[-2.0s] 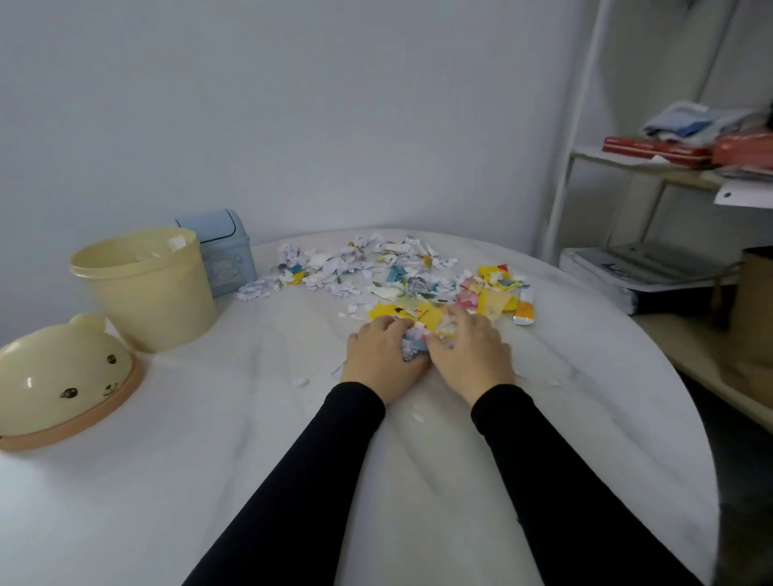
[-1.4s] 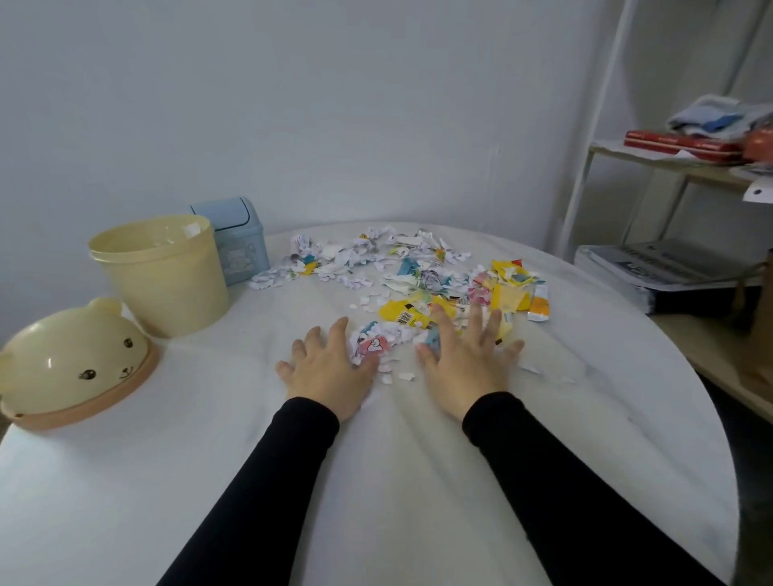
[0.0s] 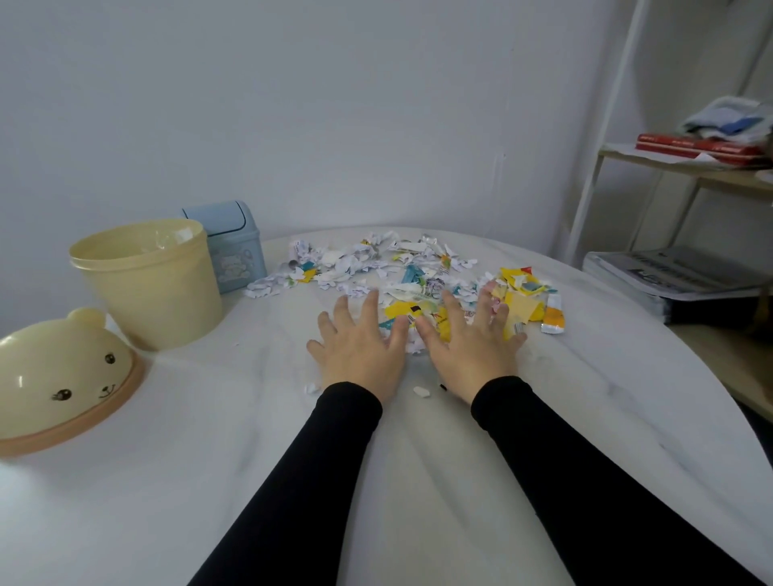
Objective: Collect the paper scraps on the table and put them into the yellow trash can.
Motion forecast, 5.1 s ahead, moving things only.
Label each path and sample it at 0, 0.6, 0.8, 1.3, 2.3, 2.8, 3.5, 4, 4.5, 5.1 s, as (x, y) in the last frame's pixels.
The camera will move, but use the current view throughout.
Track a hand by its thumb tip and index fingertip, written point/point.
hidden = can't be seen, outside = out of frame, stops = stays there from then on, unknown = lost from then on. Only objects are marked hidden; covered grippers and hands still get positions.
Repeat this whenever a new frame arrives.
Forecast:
handful of white and pink paper scraps: (372, 332) (366, 338) (357, 341) (228, 357) outside (3, 134) (24, 160) (60, 212) (54, 239) (61, 224)
handful of yellow and blue wrappers and scraps: (423, 317) (429, 336) (426, 334) (394, 290) (162, 142) (149, 155) (127, 208) (149, 237) (148, 239) (164, 237)
left hand: (400, 314)/(373, 287) (386, 327)/(363, 333) (367, 323)/(362, 347) (283, 337)/(282, 365) (64, 146)/(67, 168) (88, 166)/(88, 185) (106, 190)/(112, 180) (131, 181)/(150, 217) (146, 229)/(147, 217) (151, 207)/(170, 230)
right hand: (420, 316)/(447, 287) (417, 336)/(441, 349) (424, 335)/(446, 347) (399, 285)/(406, 305) (185, 155)/(191, 169) (165, 162)/(163, 174) (125, 217)/(144, 233) (136, 225)/(152, 248) (133, 237)/(148, 197) (141, 251)/(197, 202)

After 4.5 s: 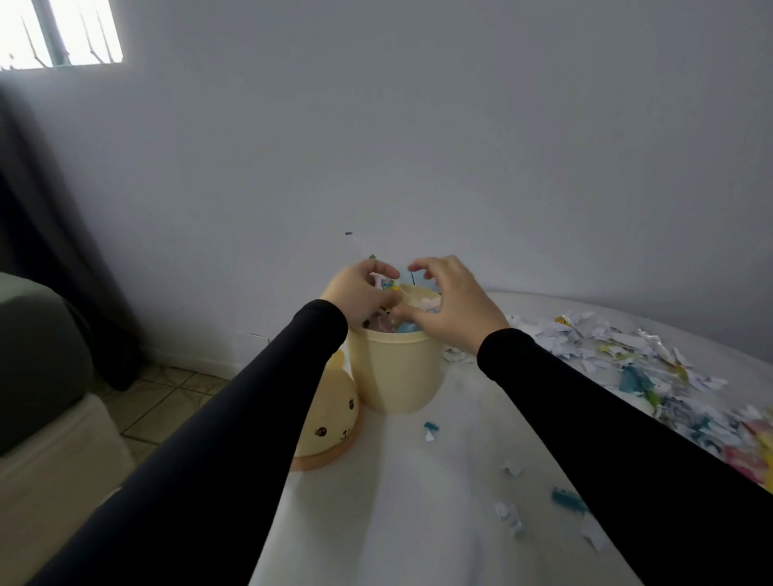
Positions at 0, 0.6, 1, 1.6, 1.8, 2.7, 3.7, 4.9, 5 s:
yellow trash can: (396, 360) (396, 360) (396, 360) (405, 354) (408, 362) (413, 358) (457, 355) stops
handful of yellow and blue wrappers and scraps: (407, 308) (414, 305) (415, 310) (417, 317) (421, 318) (445, 324) (473, 338) stops
left hand: (398, 293)/(399, 281) (408, 275)/(411, 294) (423, 315)/(418, 317) (426, 290)/(429, 258) (466, 298)/(470, 282) (431, 327)/(424, 335) (362, 368)/(358, 374) (409, 370)/(404, 373) (404, 345)/(408, 341)
right hand: (394, 302)/(407, 266) (403, 320)/(441, 274) (398, 337)/(449, 254) (387, 366)/(449, 287) (380, 365)/(435, 290) (390, 361)/(459, 293) (429, 359)/(510, 304) (424, 362)/(506, 309) (422, 363)/(503, 309)

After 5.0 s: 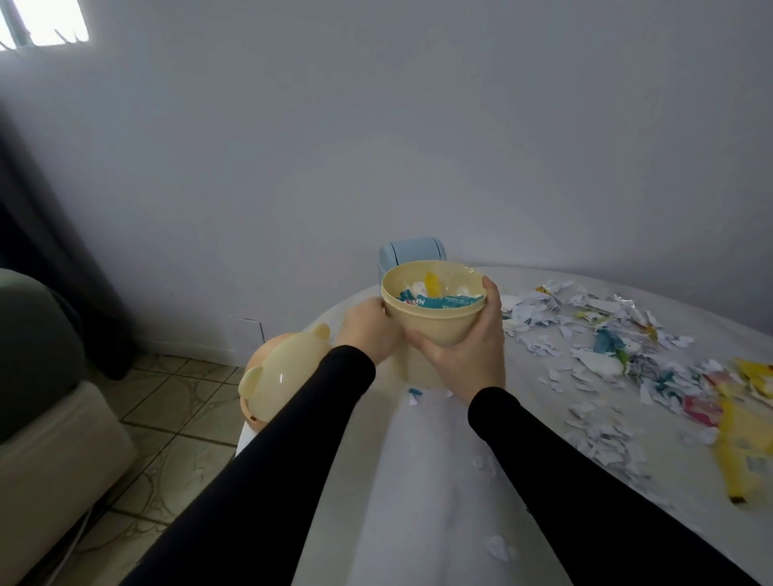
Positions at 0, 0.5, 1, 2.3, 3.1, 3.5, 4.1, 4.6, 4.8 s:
yellow trash can: (431, 324) (403, 327) (390, 326) stops
handful of white and teal paper scraps: hidden hidden hidden (492, 388) (488, 393) (527, 457) (547, 461) (591, 453) (613, 458)
left hand: (386, 316)/(391, 312) (388, 282)/(378, 278) (412, 333)/(409, 326) (491, 395)/(477, 372) (449, 379)/(466, 374) (493, 443)/(503, 428) (536, 457)/(517, 422) (597, 467)/(559, 402) (644, 479)/(600, 400)
right hand: (402, 331)/(480, 277) (380, 337)/(450, 269) (452, 359)/(446, 339) (477, 348)/(458, 322) (478, 346)/(461, 348) (530, 429)/(507, 412) (554, 459)/(552, 422) (605, 469)/(603, 403) (645, 442)/(617, 395)

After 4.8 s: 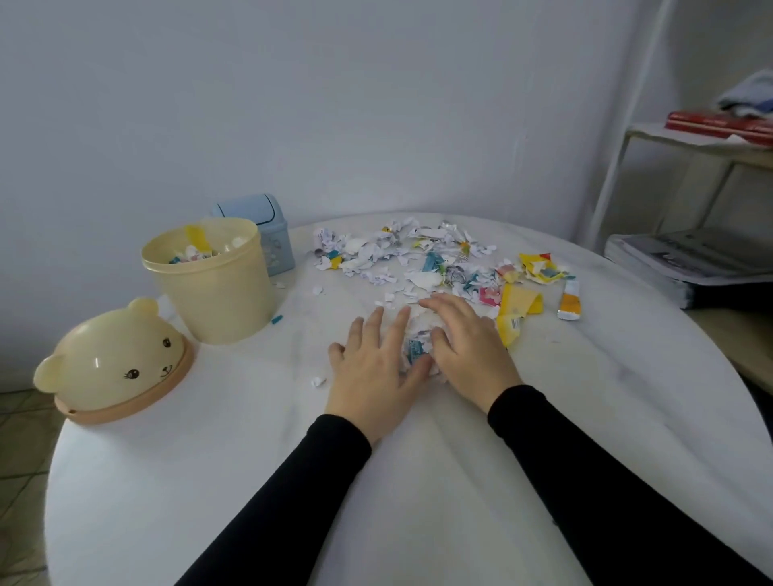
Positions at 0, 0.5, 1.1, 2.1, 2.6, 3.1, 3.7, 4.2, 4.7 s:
handful of white and teal paper scraps: (417, 346) (396, 345) (380, 348) (206, 184) (193, 207) (199, 230) (203, 246) stops
left hand: (430, 353)/(403, 303) (398, 344)/(384, 309) (359, 350)/(371, 334) (190, 190)/(207, 173) (195, 221)/(205, 216) (185, 239)/(203, 207) (223, 226)/(223, 243) (174, 227)/(186, 230) (180, 244)/(188, 251)
right hand: (438, 327)/(418, 297) (406, 324)/(396, 304) (405, 326)/(416, 339) (242, 205)/(255, 200) (181, 193)/(197, 211) (190, 227)/(204, 221) (204, 240)/(215, 205) (192, 280)/(248, 211) (186, 283)/(237, 224)

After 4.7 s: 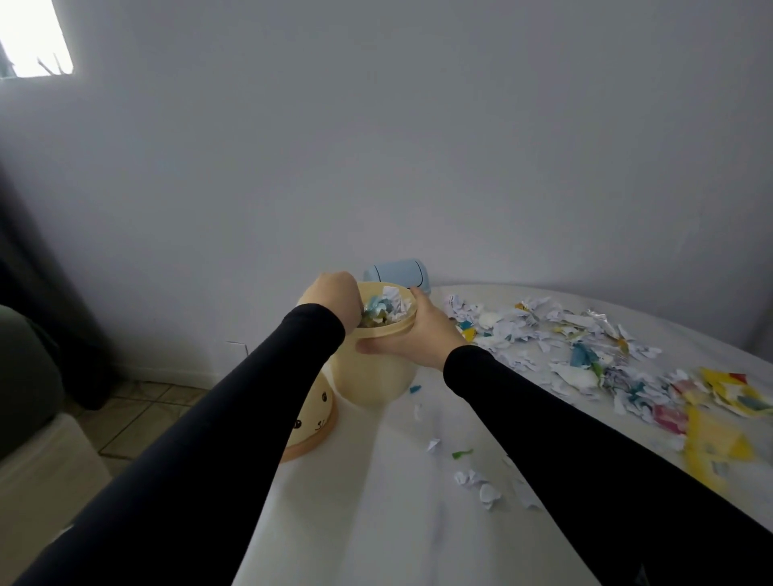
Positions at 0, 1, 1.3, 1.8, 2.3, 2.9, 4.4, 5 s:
large yellow wrapper with scraps: (714, 445) (714, 445) (714, 445) (714, 445) (714, 445) (714, 445) (659, 477) (626, 452)
orange and silver wrapper: outside outside outside outside outside outside hidden (682, 482)
left hand: (350, 304)/(352, 310) (439, 410)/(431, 413) (449, 449)/(459, 460) (511, 489)/(498, 482) (465, 431)/(440, 414) (555, 470)/(556, 470) (612, 491)/(600, 445) (624, 458)/(616, 421)
right hand: (357, 347)/(398, 292) (474, 443)/(467, 427) (468, 446)/(456, 435) (571, 484)/(602, 449) (566, 461)/(573, 423) (559, 459)/(540, 449) (651, 481)/(667, 425) (645, 467)/(648, 423)

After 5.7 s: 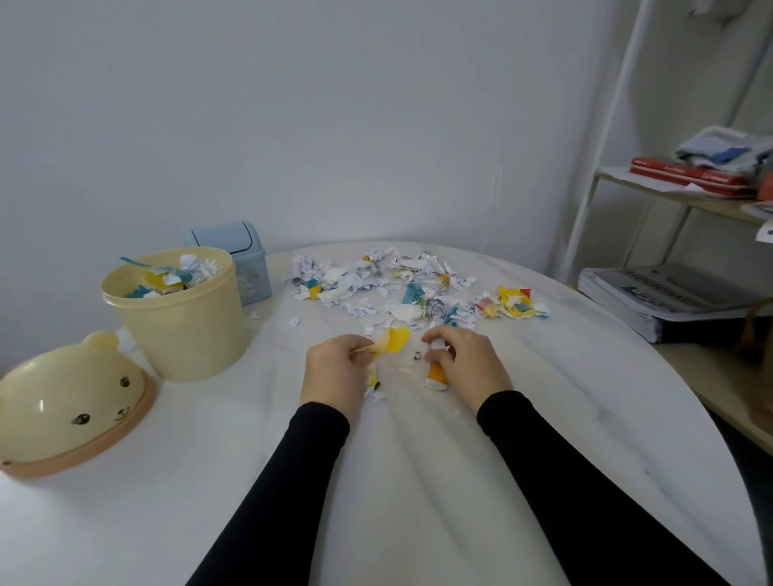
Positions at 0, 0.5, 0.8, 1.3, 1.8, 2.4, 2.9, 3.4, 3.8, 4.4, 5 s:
yellow trash can: (180, 315) (180, 315) (180, 315) (180, 315) (175, 321) (184, 332) (183, 339) (184, 337) (186, 338) (178, 331) (178, 331)
large yellow wrapper with scraps: (385, 347) (305, 297) (185, 205) (180, 266) (190, 262) (188, 265) (184, 267) (188, 266) (192, 261) (184, 276) (184, 276)
orange and silver wrapper: (437, 367) (331, 299) (206, 246) (192, 276) (194, 287) stops
left hand: (359, 357)/(373, 347) (285, 313)/(293, 300) (167, 224)/(177, 213) (168, 281)/(169, 268) (158, 265)/(176, 264) (145, 266)/(178, 263) (126, 273)/(164, 250) (164, 284)/(170, 253) (183, 267)/(188, 243) (334, 357)/(319, 346) (302, 292)/(270, 297)
right hand: (432, 352)/(420, 342) (331, 282)/(336, 268) (209, 236)/(228, 224) (182, 264)/(203, 255) (152, 315)/(215, 240) (163, 324)/(214, 256) (150, 333)/(226, 251) (149, 333)/(226, 252) (145, 334)/(222, 256) (350, 377)/(359, 337) (348, 332)/(352, 302)

